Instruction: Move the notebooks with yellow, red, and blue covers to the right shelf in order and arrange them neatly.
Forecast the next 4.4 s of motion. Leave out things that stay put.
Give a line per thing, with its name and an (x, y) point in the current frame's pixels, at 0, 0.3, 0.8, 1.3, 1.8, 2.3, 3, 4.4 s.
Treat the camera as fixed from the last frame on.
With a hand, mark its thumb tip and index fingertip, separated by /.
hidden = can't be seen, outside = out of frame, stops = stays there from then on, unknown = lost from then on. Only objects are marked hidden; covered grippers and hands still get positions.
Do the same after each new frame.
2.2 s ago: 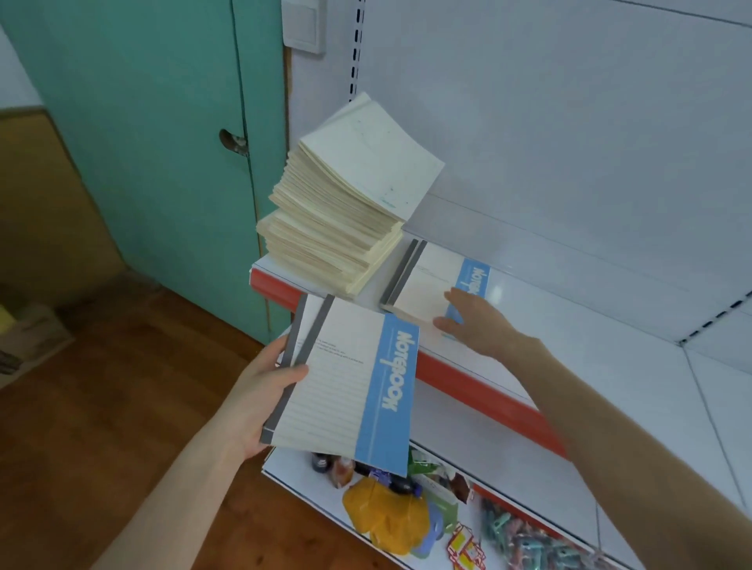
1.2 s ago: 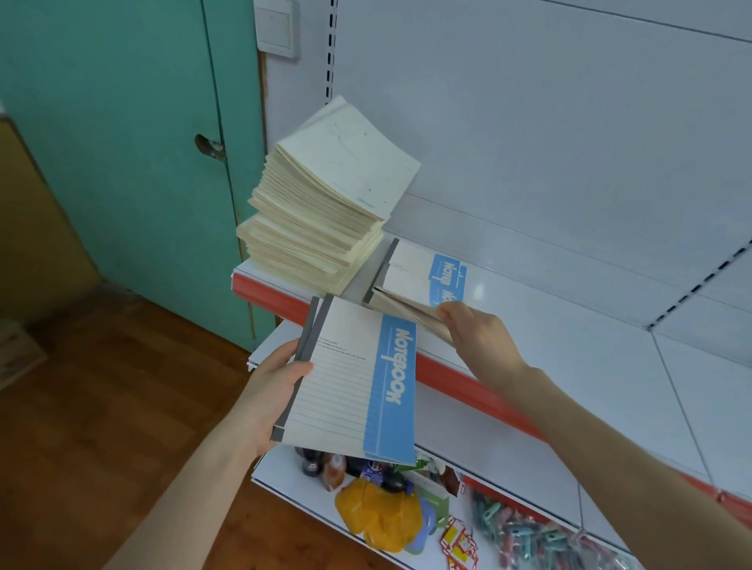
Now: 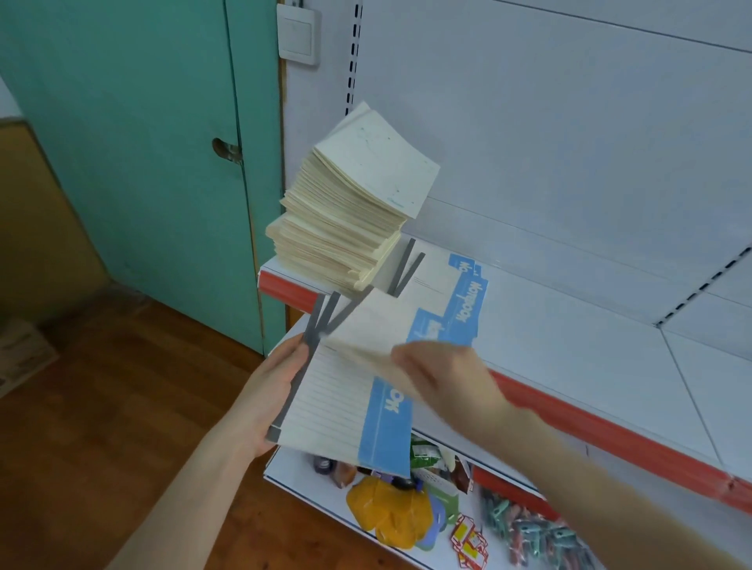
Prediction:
bunch of blue-striped notebooks: (341, 411) (320, 399) (325, 390) (311, 392) (327, 391) (336, 382) (596, 401) outside
blue-striped notebook: (382, 333) (345, 384) (337, 375) (323, 378) (339, 377) (347, 368) hidden hidden
blue-striped notebook: (447, 291) (447, 291) (447, 291) (435, 299) (438, 298) (484, 261) outside outside
left hand: (310, 347)/(325, 340) (317, 380)/(316, 343) (304, 376)/(303, 334) (292, 379)/(292, 338) (306, 378)/(306, 335) (314, 369)/(315, 326) (580, 376)/(557, 325) outside
right hand: (401, 351)/(400, 366) (365, 387)/(357, 390) (439, 337)/(439, 312) (433, 336)/(437, 325) (437, 330)/(466, 328) (513, 300)/(502, 303) (649, 399)/(642, 385) outside

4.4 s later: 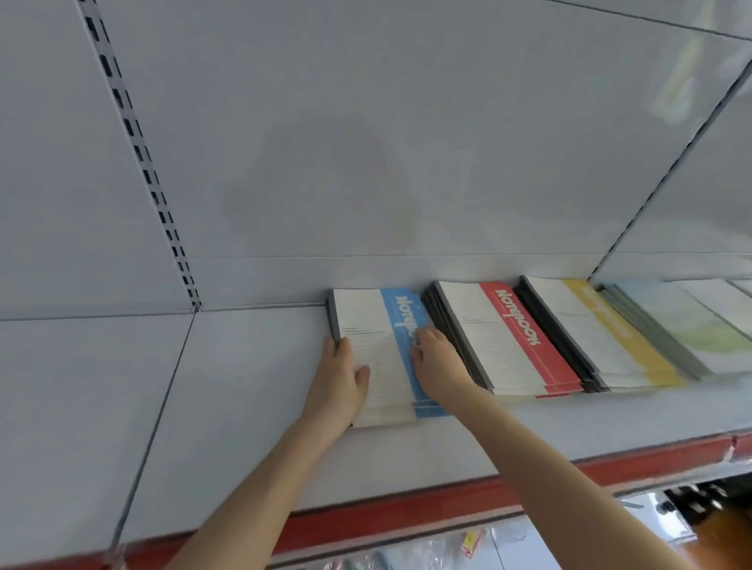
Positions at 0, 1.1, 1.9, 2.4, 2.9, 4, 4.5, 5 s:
blue-striped notebook: (383, 350) hidden hidden (351, 347) stops
left hand: (361, 365)/(354, 348) outside outside outside unknown
right hand: (415, 344)/(414, 346) outside outside unknown

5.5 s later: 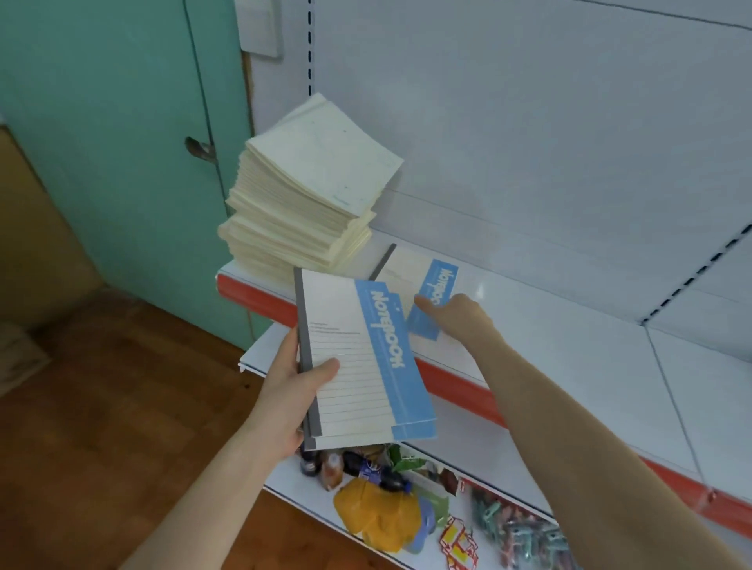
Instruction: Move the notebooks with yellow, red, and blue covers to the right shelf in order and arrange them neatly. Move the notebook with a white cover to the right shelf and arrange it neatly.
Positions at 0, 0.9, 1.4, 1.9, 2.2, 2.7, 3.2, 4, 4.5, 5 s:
blue-striped notebook: (358, 355) (401, 359) hidden hidden hidden hidden hidden hidden hidden hidden
blue-striped notebook: (416, 282) (487, 310) (687, 390) outside outside outside outside hidden hidden hidden
white notebook: (325, 155) (325, 155) (325, 155) (325, 155) (325, 155) (325, 155) (325, 155) (325, 155) (259, 180) (174, 259)
left hand: (339, 361)/(328, 320) (389, 323)/(385, 293) (645, 373)/(651, 322) outside outside outside (651, 354)/(598, 339) (235, 265)/(230, 246) (163, 148)/(216, 169) (116, 242)/(123, 203)
right hand: (417, 298)/(447, 316) (549, 340)/(546, 335) (744, 413)/(742, 400) outside outside outside (673, 275)/(674, 255) (278, 183)/(304, 175) (219, 241)/(237, 236) (271, 152)/(289, 144)

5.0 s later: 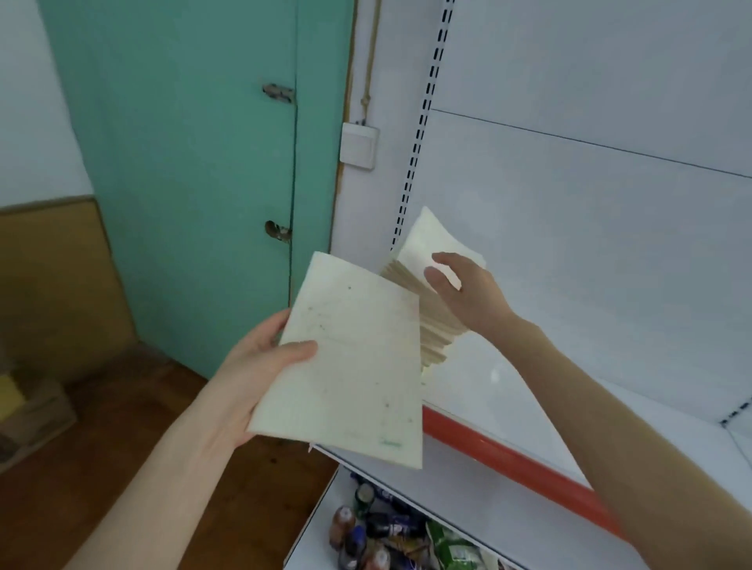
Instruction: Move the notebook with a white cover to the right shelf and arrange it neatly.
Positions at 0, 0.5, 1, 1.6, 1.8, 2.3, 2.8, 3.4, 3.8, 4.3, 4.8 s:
white notebook: (437, 249) (446, 261) (334, 356) (340, 356) (341, 360) hidden hidden hidden hidden hidden hidden
white notebook: hidden hidden (445, 267) (445, 267) (451, 266) (340, 353) (318, 369) (285, 478) hidden hidden hidden
white notebook: hidden hidden hidden hidden hidden (445, 271) (436, 265) (341, 398) (519, 498) outside outside
left hand: (319, 347)/(322, 312) (308, 334)/(310, 298) (294, 346)/(292, 307) (307, 338)/(300, 309) (309, 342)/(300, 310) (301, 348)/(285, 311) (283, 366)/(267, 320) (291, 394)/(283, 351) (489, 526)/(432, 428) outside/(751, 466) outside
right hand: (427, 268)/(430, 258) (435, 297)/(425, 277) (384, 328)/(376, 296) (427, 306)/(432, 283) (450, 290)/(440, 273) (371, 353)/(354, 332) (427, 297)/(433, 305) (363, 480)/(345, 430) (632, 560)/(563, 492) outside outside

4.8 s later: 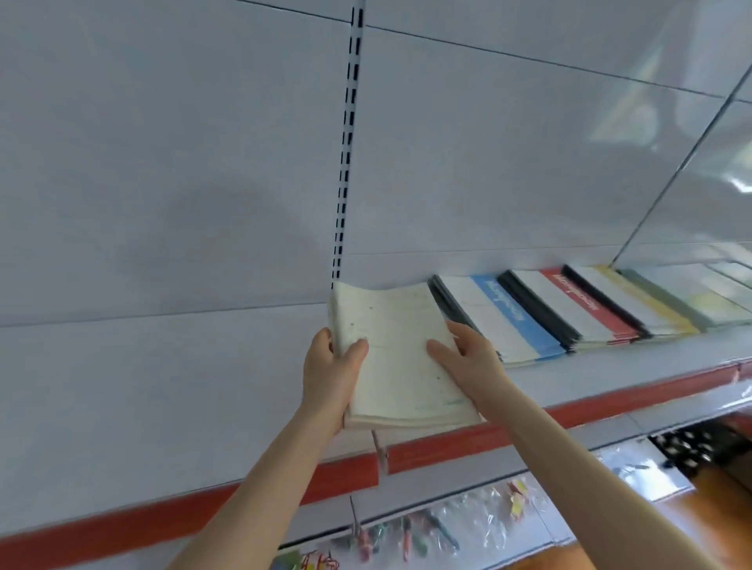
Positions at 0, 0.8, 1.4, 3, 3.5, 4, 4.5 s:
white notebook: (399, 355) (400, 321) stops
left hand: (363, 343)/(356, 341) (379, 323)/(359, 298) outside unknown
right hand: (430, 340)/(429, 324) (417, 295)/(416, 275) (46, 349)/(63, 288) unknown

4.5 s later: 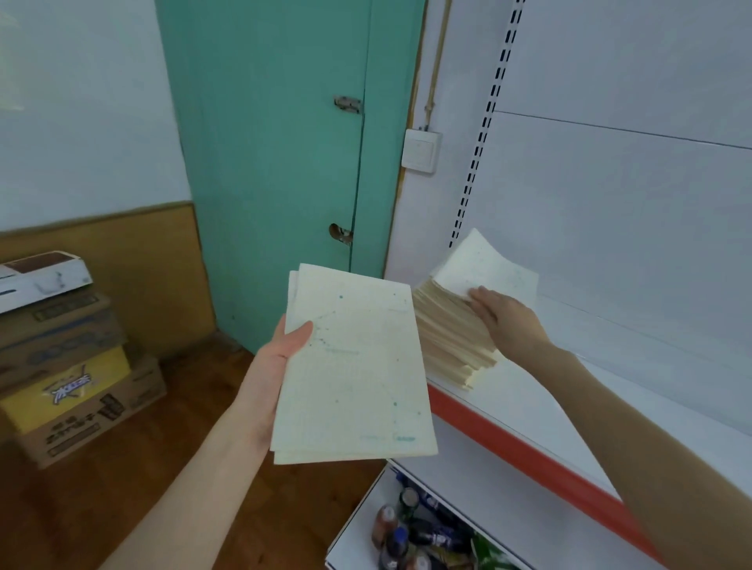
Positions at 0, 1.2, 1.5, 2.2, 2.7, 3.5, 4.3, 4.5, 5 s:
white notebook: (355, 364) hidden hidden hidden outside outside outside outside outside
white notebook with blue marks: (486, 270) (350, 360) (338, 457) outside outside hidden outside stops
white notebook with blue marks: hidden (478, 273) (374, 365) outside outside hidden outside stops
left hand: (323, 329)/(335, 304) (318, 336)/(318, 313) (332, 351)/(342, 328) (738, 510)/(674, 434) outside/(746, 405) outside outside outside outside/(694, 473)
right hand: (473, 296)/(469, 295) (475, 299)/(467, 296) (393, 452)/(374, 420) outside outside outside outside outside outside

